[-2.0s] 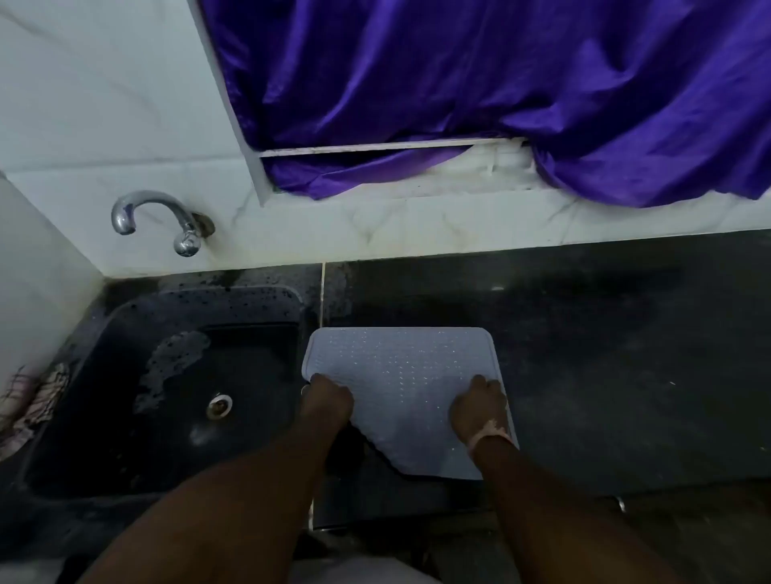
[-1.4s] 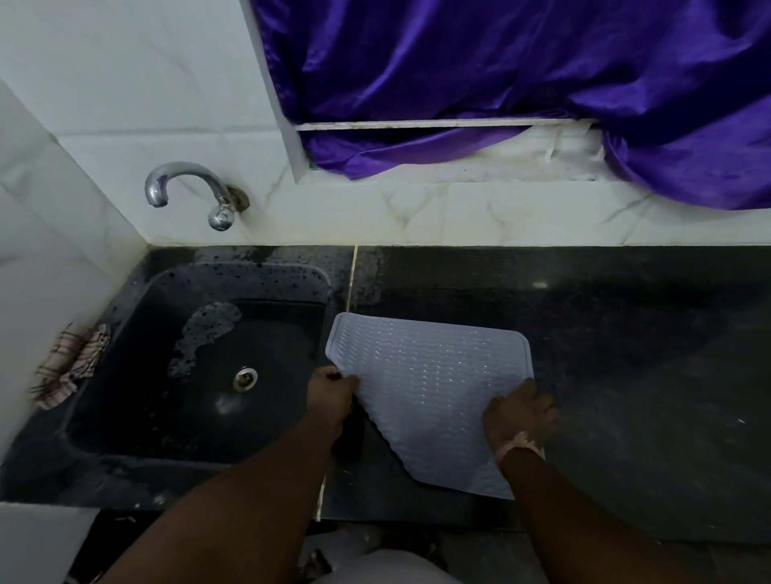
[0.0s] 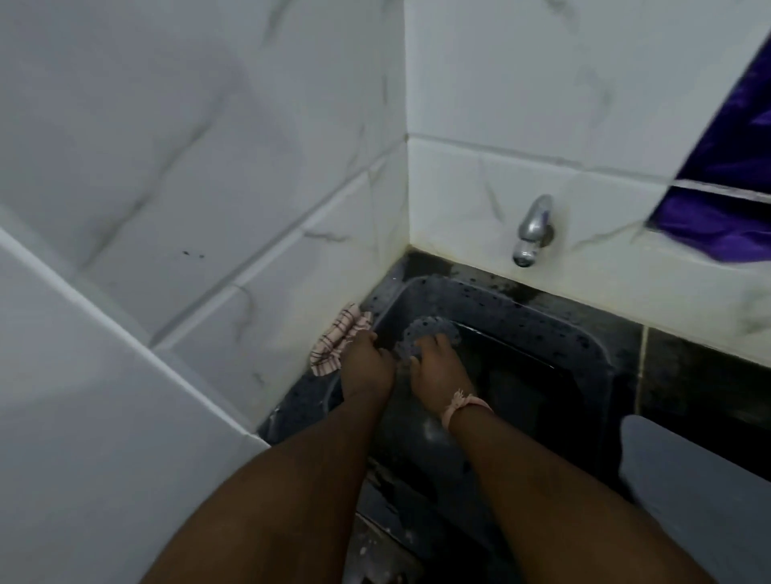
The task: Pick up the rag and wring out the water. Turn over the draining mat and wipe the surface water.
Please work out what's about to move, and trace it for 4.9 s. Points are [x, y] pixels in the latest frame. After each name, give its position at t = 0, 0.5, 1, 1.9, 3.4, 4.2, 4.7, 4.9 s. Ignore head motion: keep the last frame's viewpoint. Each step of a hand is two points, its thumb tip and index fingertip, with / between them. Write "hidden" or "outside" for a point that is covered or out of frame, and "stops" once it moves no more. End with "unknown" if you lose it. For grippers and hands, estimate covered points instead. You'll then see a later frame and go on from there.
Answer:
grey silicone draining mat: [717, 512] [717, 512] [717, 512] [717, 512] [688, 562] [639, 506] [654, 489] [669, 514]
checkered rag: [339, 338] [345, 322] [366, 343] [767, 520] outside stops
left hand: [380, 351]/[377, 343] [338, 337]/[328, 339] [343, 330]/[348, 338] [749, 518]/outside [641, 475]/[604, 458] [569, 421]/[557, 434] [550, 480]/[540, 476] [557, 475]/[551, 475]
right hand: [414, 358]/[419, 346] [337, 330]/[336, 337] [376, 337]/[364, 339] outside outside outside outside outside

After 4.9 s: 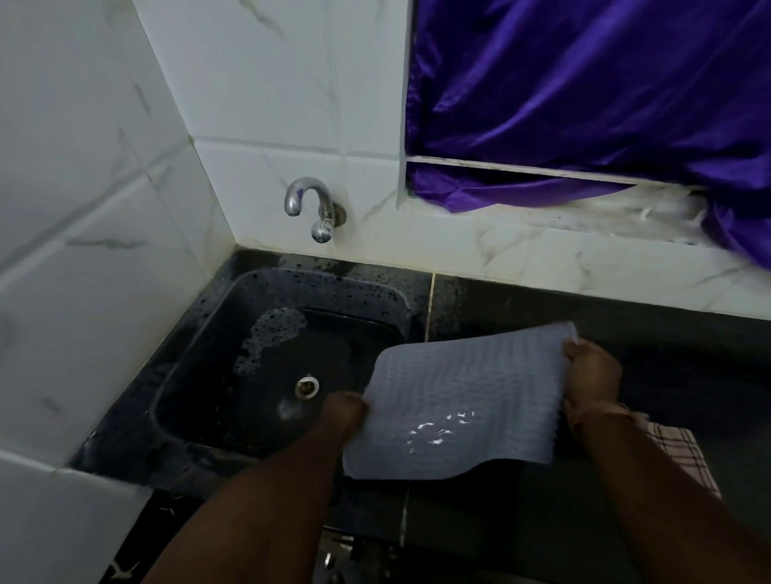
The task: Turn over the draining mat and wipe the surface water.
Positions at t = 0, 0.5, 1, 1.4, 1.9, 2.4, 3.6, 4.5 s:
grey silicone draining mat: [460, 406] [484, 430] [484, 434] [484, 440] stops
checkered rag: [681, 455] [681, 455] [681, 455] [681, 455] [689, 470] [667, 437] [589, 373] [472, 356]
left hand: [365, 401]/[365, 404] [392, 414]/[385, 410] [404, 412]/[375, 422] [395, 434]/[374, 429] [472, 460]/[457, 414] [474, 454]/[459, 407] [413, 386]/[411, 372] [385, 359]/[391, 358]
right hand: [566, 344]/[561, 340] [594, 415]/[597, 423] [592, 441]/[619, 440] [603, 483]/[617, 481] [637, 464]/[652, 460] [667, 453]/[687, 453] [580, 388]/[576, 368] [459, 369]/[464, 355]

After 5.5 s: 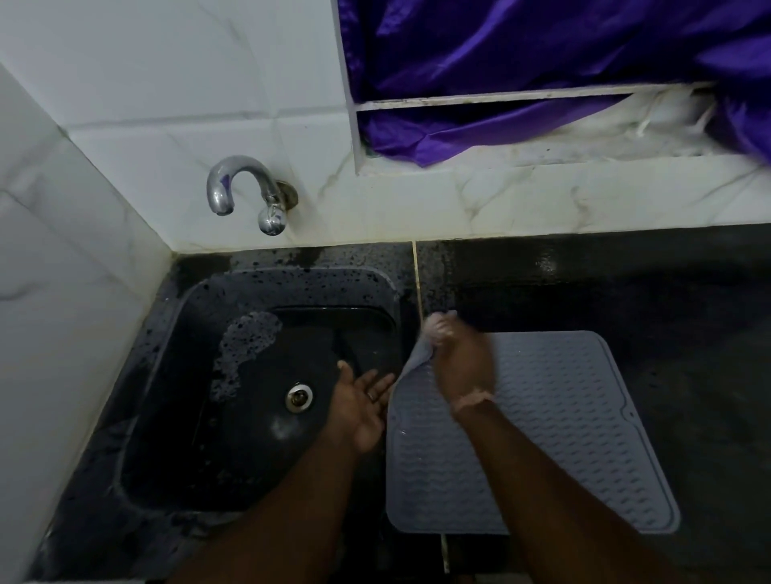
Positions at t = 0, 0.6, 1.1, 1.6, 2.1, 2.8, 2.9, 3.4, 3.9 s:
grey silicone draining mat: [520, 425] [520, 425] [520, 425] [520, 425] [520, 425] [520, 425] [520, 425] [506, 425] [506, 433]
checkered rag: [438, 326] [397, 364] [525, 352] [498, 322] [376, 349] [406, 342] [374, 375] [434, 389] [475, 393]
left hand: [346, 359]/[383, 372] [368, 363]/[398, 367] [375, 363]/[398, 374] [389, 346]/[405, 361] [385, 368]/[394, 373] [389, 390]/[403, 394] [381, 393]/[395, 392] [391, 403]/[403, 397] [399, 407]/[407, 398]
right hand: [446, 336]/[433, 333] [369, 394]/[368, 383] [500, 367]/[510, 356] [501, 332]/[502, 320] [375, 360]/[367, 353] [401, 368]/[392, 359] [372, 390]/[362, 390] [441, 373]/[432, 370] [482, 385]/[462, 379]

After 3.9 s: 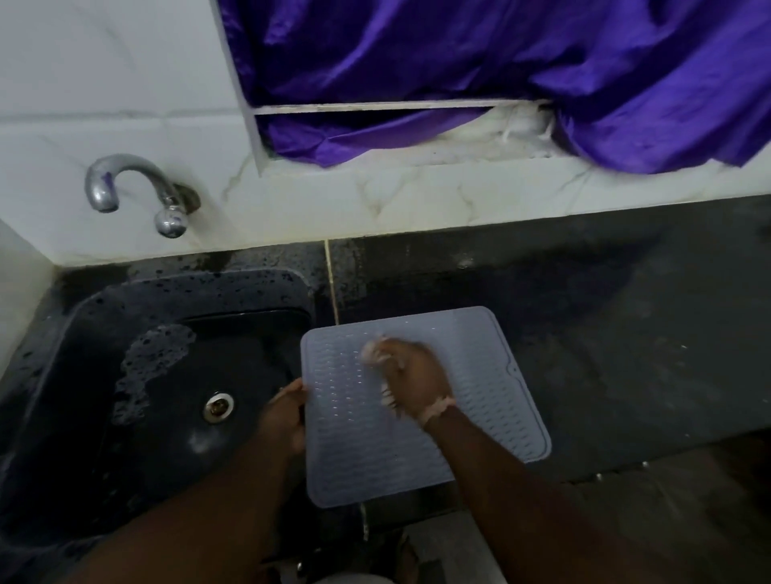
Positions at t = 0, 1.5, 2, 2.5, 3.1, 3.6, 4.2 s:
checkered rag: [381, 365] [465, 418] [456, 424] [405, 429] [389, 437] [424, 440] [395, 443]
left hand: [317, 391]/[324, 383] [313, 455]/[316, 433] [310, 452]/[313, 429] [314, 458]/[311, 439] [307, 451]/[304, 432] [367, 483]/[379, 460] [356, 496]/[366, 461]
right hand: [386, 357]/[369, 354] [443, 434]/[449, 416] [465, 413]/[463, 405] [415, 412]/[413, 416] [393, 426]/[380, 418] [423, 443]/[424, 436] [401, 469]/[395, 454]

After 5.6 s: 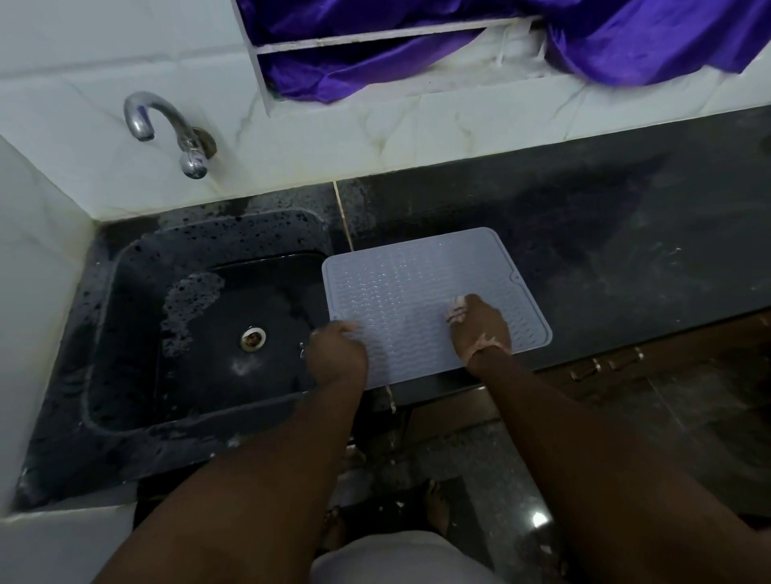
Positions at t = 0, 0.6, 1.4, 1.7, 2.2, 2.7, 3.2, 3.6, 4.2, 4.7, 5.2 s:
grey silicone draining mat: [429, 306] [426, 304] [421, 306] [421, 306] [424, 306] [427, 310] [428, 308] [451, 298] [453, 298] [449, 297] [449, 293]
checkered rag: [459, 312] [472, 324] [403, 339] [422, 320] [401, 321] [451, 316] [517, 308] [537, 293] [526, 298] [505, 260] [517, 288]
left hand: [344, 343]/[357, 329] [342, 367]/[340, 355] [332, 364]/[334, 357] [336, 360]/[334, 360] [336, 350]/[334, 345] [346, 336]/[342, 336] [343, 307]/[340, 318] [361, 298]/[359, 305] [365, 272]/[357, 282] [360, 253]/[359, 257] [403, 291]/[397, 279]
right hand: [456, 316]/[460, 311] [470, 330]/[475, 328] [398, 341]/[406, 343] [422, 331]/[420, 321] [404, 324]/[402, 324] [442, 310]/[447, 308] [508, 273]/[512, 278] [534, 258]/[536, 260] [521, 261]/[524, 260] [520, 227]/[516, 228] [510, 265]/[521, 249]

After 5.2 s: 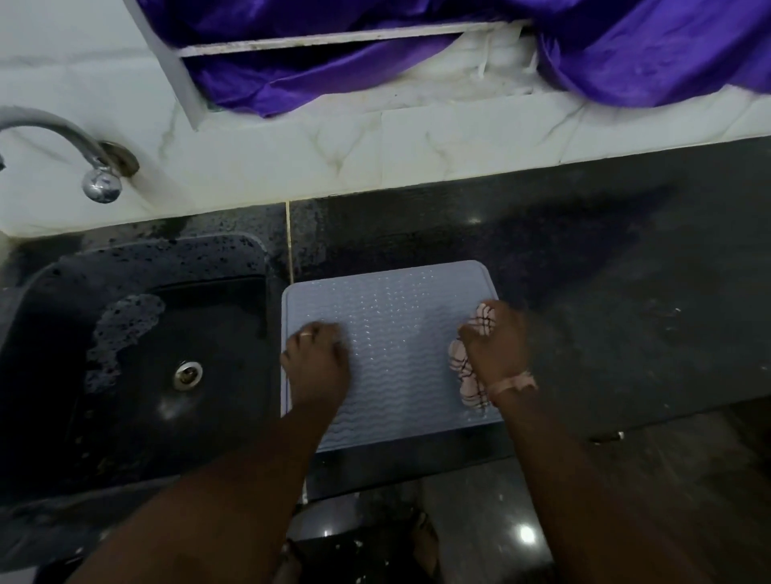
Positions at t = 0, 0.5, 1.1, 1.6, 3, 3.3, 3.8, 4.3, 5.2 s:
checkered rag: [472, 358] [435, 370] [456, 386] [474, 400] [482, 401] [275, 444] [364, 425] [450, 407] hidden
left hand: [339, 349]/[336, 332] [340, 401]/[343, 373] [311, 420]/[312, 398] [285, 433]/[297, 404] [275, 432]/[290, 410] [274, 429]/[284, 424] [273, 427]/[287, 414] [271, 432]/[288, 407] [284, 438]/[297, 401]
right hand: [465, 329]/[482, 308] [429, 375]/[442, 365] [397, 431]/[412, 413] [482, 405]/[490, 401] [483, 408]/[489, 409] [289, 460]/[285, 447] [367, 434]/[365, 428] [449, 417]/[455, 417] [379, 435]/[378, 423]

